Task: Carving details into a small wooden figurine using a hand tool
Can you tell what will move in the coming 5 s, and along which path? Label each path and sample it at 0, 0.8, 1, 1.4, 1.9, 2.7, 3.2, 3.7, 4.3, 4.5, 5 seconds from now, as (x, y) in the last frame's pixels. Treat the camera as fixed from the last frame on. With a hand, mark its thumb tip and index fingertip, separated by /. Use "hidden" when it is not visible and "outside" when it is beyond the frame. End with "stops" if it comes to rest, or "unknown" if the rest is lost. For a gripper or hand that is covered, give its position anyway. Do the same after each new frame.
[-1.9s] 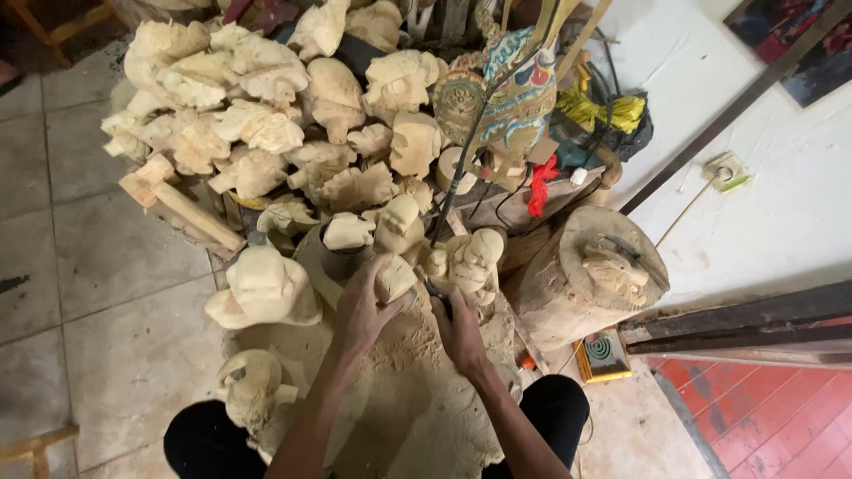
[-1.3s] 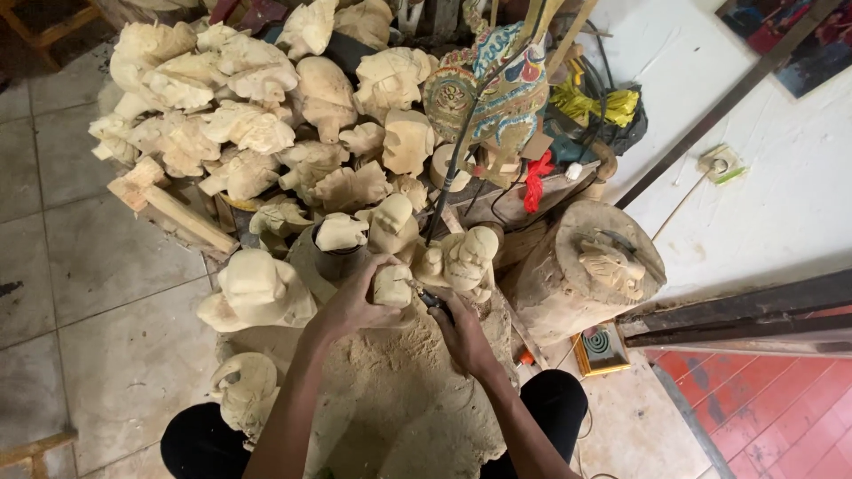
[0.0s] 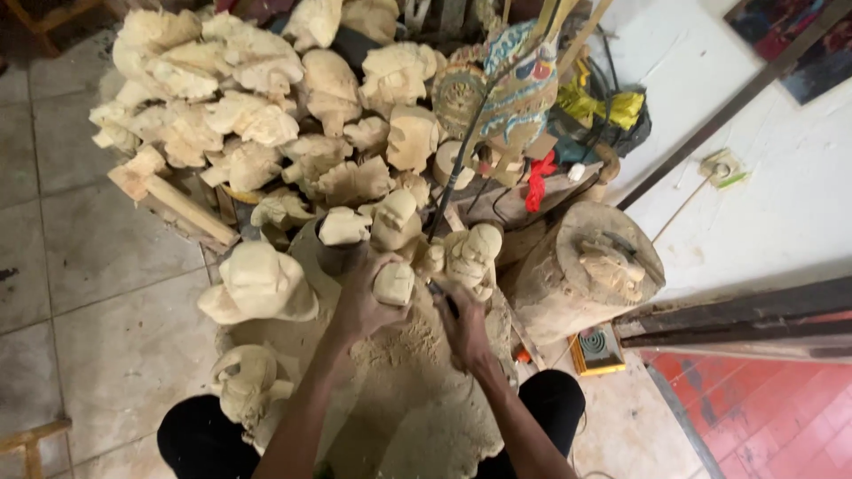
left hand: (409, 308)/(399, 260) (399, 300)/(385, 256) (407, 300)/(392, 253) stops
right hand: (433, 297)/(430, 282) (428, 301)/(423, 287) (427, 300)/(423, 288) (429, 301)/(422, 290) (424, 301)/(418, 295) (428, 300)/(423, 295) (419, 312)/(418, 306) (426, 305)/(423, 298) (424, 309)/(422, 300) (439, 291)/(435, 282) (428, 306)/(422, 293)

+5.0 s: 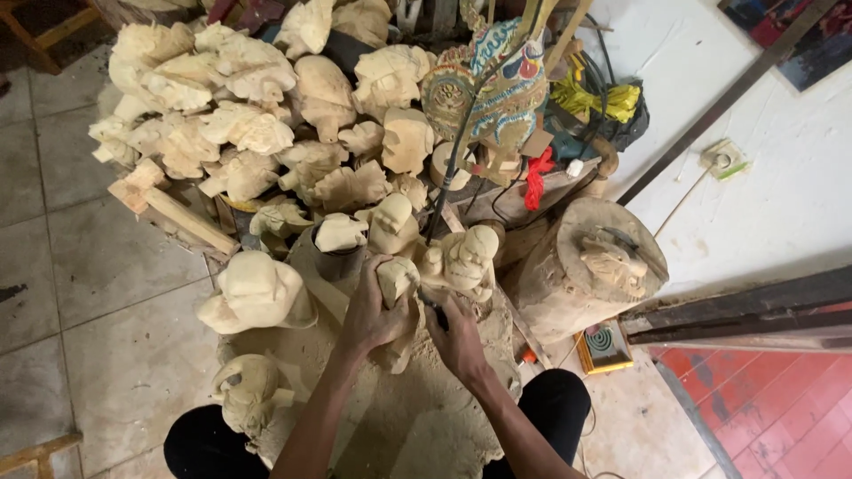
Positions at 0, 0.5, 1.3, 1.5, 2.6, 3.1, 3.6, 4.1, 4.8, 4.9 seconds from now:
small partly carved wooden figurine: (397, 303) (394, 306) (396, 304) (396, 303) (391, 294) (392, 288) stops
black corded rotary carving tool: (435, 309) (434, 310) (445, 302) (438, 301) (453, 295) (435, 300) (429, 300) (424, 292) (443, 289) (441, 292)
left hand: (404, 299)/(390, 256) (402, 298)/(388, 257) (406, 297)/(391, 256) (408, 299)/(391, 255) (407, 292)/(383, 256) (412, 297)/(378, 252) (398, 279)/(382, 247) (403, 286)/(376, 245) (405, 308)/(392, 257) (402, 306)/(385, 255)
right hand: (425, 309)/(419, 297) (425, 311)/(418, 299) (436, 296)/(429, 283) (428, 305)/(423, 290) (443, 300)/(441, 283) (421, 301)/(418, 289) (421, 302)/(415, 278) (417, 298)/(412, 279) (439, 293)/(433, 273) (433, 296)/(425, 279)

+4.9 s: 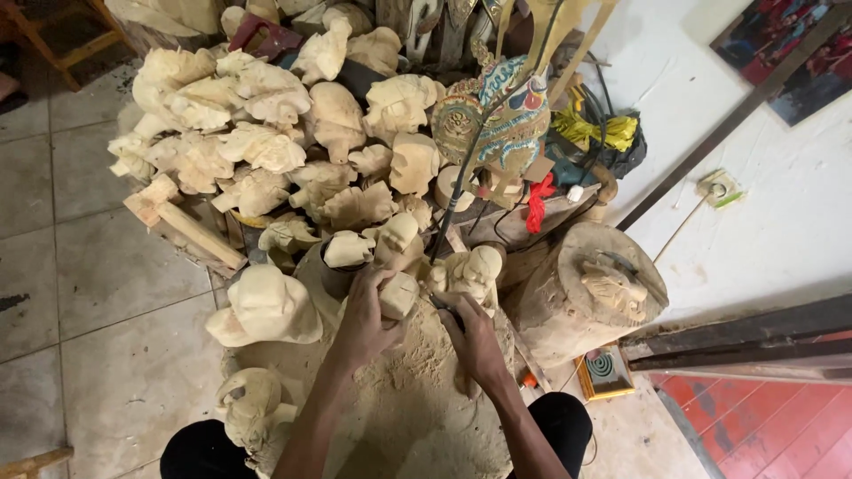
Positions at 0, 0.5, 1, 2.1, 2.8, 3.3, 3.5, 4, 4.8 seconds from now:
black corded rotary carving tool: (447, 309) (438, 315) (440, 314) (452, 292) (442, 308) (441, 306) (437, 305) (435, 309) (430, 314)
right hand: (439, 312)/(432, 296) (431, 315)/(424, 300) (434, 317)/(428, 301) (450, 307)/(437, 285) (438, 317)/(429, 305) (431, 312)/(425, 302) (430, 314)/(426, 306) (426, 313)/(414, 301) (422, 321)/(419, 314)

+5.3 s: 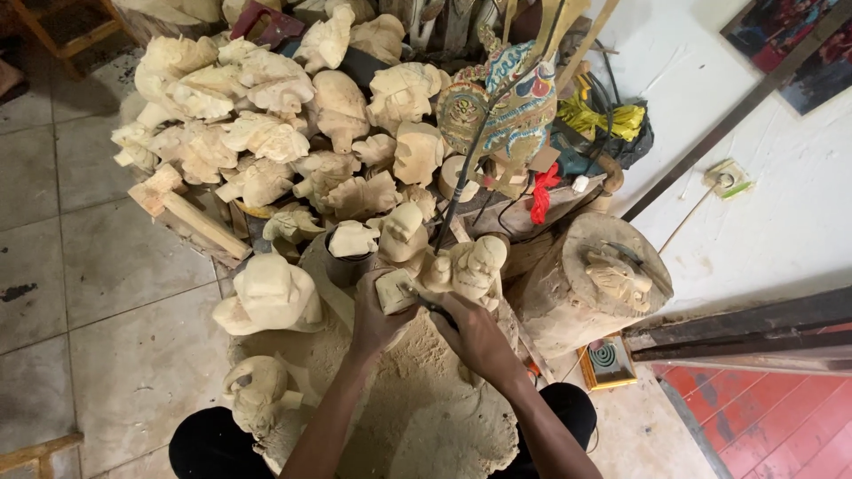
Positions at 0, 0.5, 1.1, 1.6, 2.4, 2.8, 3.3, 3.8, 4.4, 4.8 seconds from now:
black corded rotary carving tool: (437, 309) (435, 317) (433, 322) (457, 301) (436, 324) (452, 303) (451, 301) (440, 308) (442, 327) (436, 321)
left hand: (418, 304)/(391, 272) (417, 307)/(392, 273) (421, 309)/(392, 271) (410, 318)/(381, 269) (426, 312)/(384, 271) (411, 298)/(384, 259) (420, 305)/(395, 252) (406, 296)/(391, 250) (398, 275)/(383, 250) (393, 267)/(382, 240)
right hand: (428, 318)/(426, 311) (427, 327)/(423, 315) (423, 327)/(417, 317) (452, 308)/(446, 291) (430, 327)/(421, 311) (445, 306)/(439, 290) (444, 308)/(438, 292) (435, 312)/(427, 299) (432, 326)/(422, 317) (424, 323)/(419, 314)

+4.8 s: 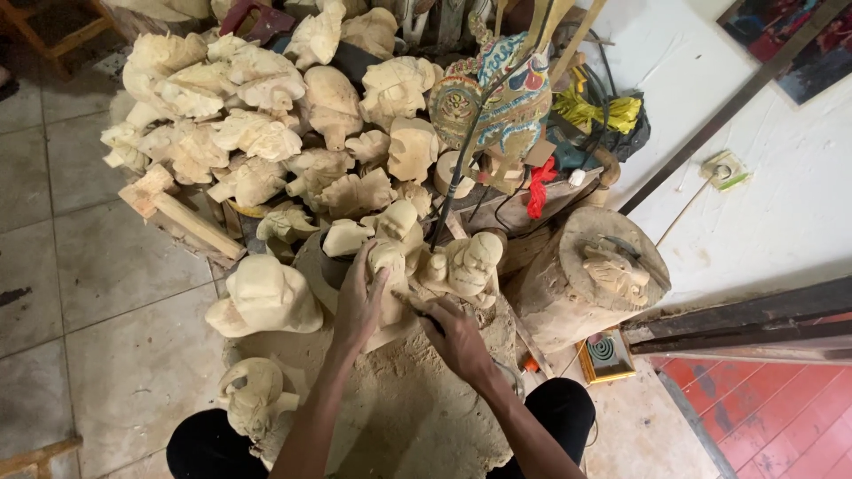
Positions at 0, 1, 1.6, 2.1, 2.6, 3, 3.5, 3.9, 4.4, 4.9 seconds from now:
right hand: (419, 321)/(414, 313) (417, 319)/(414, 312) (417, 322)/(412, 312) (423, 314)/(415, 302) (426, 309)/(421, 294) (415, 318)/(412, 306) (413, 327)/(407, 320) (420, 328)/(416, 319) (422, 319)/(415, 304) (426, 312)/(418, 294)

